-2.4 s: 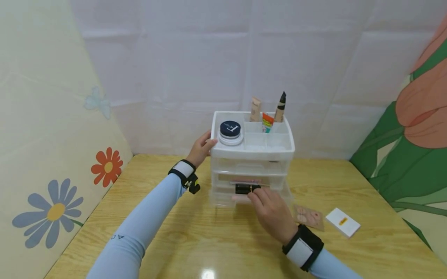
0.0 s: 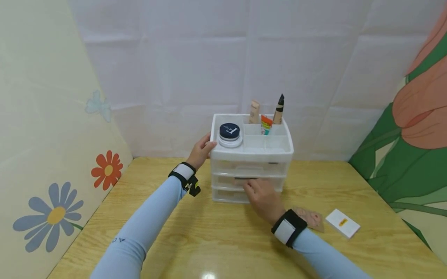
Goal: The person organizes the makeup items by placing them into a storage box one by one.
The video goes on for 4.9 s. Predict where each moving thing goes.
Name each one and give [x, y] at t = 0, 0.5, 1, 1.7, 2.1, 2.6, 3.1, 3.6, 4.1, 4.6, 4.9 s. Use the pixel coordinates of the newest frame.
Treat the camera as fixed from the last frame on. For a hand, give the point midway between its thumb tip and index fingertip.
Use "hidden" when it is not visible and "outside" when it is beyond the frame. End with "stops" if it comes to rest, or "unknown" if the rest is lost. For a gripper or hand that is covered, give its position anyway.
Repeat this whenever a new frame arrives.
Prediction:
clear plastic drawer for palettes: [248, 196] [248, 196] [247, 195] [247, 196] [247, 197] [248, 200] [249, 207] [249, 214] stops
right hand: [257, 186] [254, 192] [251, 192] [250, 193] [251, 194] [252, 199] [252, 210] [252, 220] [253, 226] [254, 227] [252, 231]

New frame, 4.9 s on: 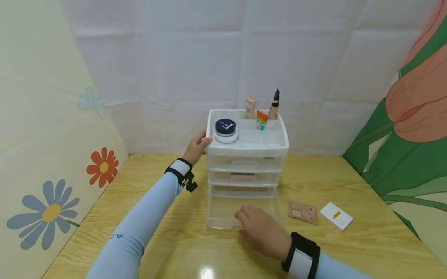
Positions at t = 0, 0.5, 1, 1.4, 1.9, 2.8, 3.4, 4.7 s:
pink eyeshadow palette: [303, 212] [303, 212] [303, 212] [303, 212] [300, 209] [301, 210] [300, 200] [238, 199]
right hand: [248, 225] [274, 206] [295, 202] [300, 206] [306, 212] [306, 214] [305, 200] [248, 203]

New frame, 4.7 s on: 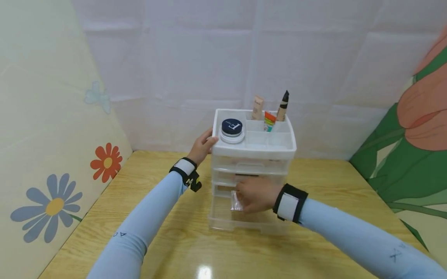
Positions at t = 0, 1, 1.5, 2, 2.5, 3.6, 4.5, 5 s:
pink eyeshadow palette: [242, 201] [229, 211] stops
right hand: [252, 205] [234, 213] [233, 213] [232, 213] [231, 213] [276, 201] [329, 203] [343, 210]

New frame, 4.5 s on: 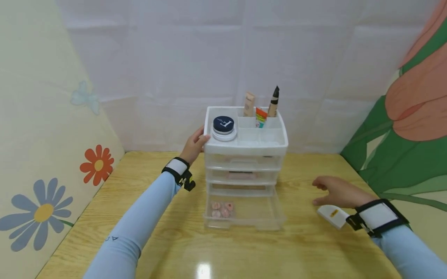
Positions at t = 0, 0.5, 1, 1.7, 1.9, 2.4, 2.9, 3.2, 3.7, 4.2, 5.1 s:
white makeup case with yellow label: [334, 215] [334, 215] [332, 213] [331, 213] [329, 213] [314, 203] [298, 196] [283, 195] [261, 198] [258, 202] [261, 209]
right hand: [321, 197] [334, 203] [337, 209] [336, 210] [334, 210] [320, 200] [302, 195] [287, 194] [266, 199] [264, 202] [266, 210]

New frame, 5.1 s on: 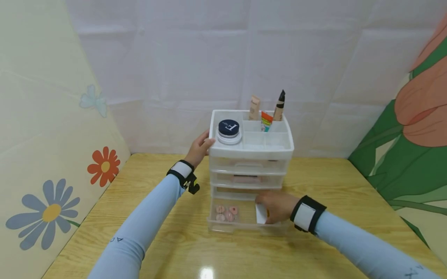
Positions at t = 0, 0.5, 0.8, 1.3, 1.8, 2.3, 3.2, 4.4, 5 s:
clear plastic drawer for palettes: [248, 215] [248, 215] [248, 215] [248, 215] [248, 215] [248, 215] [248, 214] [248, 212] [247, 202]
right hand: [271, 214] [271, 215] [271, 215] [271, 213] [269, 204] [263, 215] [258, 225] [259, 218] [258, 203]

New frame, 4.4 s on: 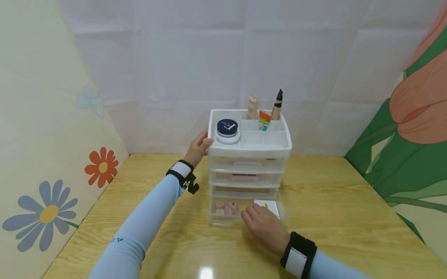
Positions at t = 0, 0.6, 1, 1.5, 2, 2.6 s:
clear plastic drawer for palettes: [247, 211] [246, 200] [245, 195] stops
right hand: [258, 216] [257, 201] [256, 195] [255, 190] stops

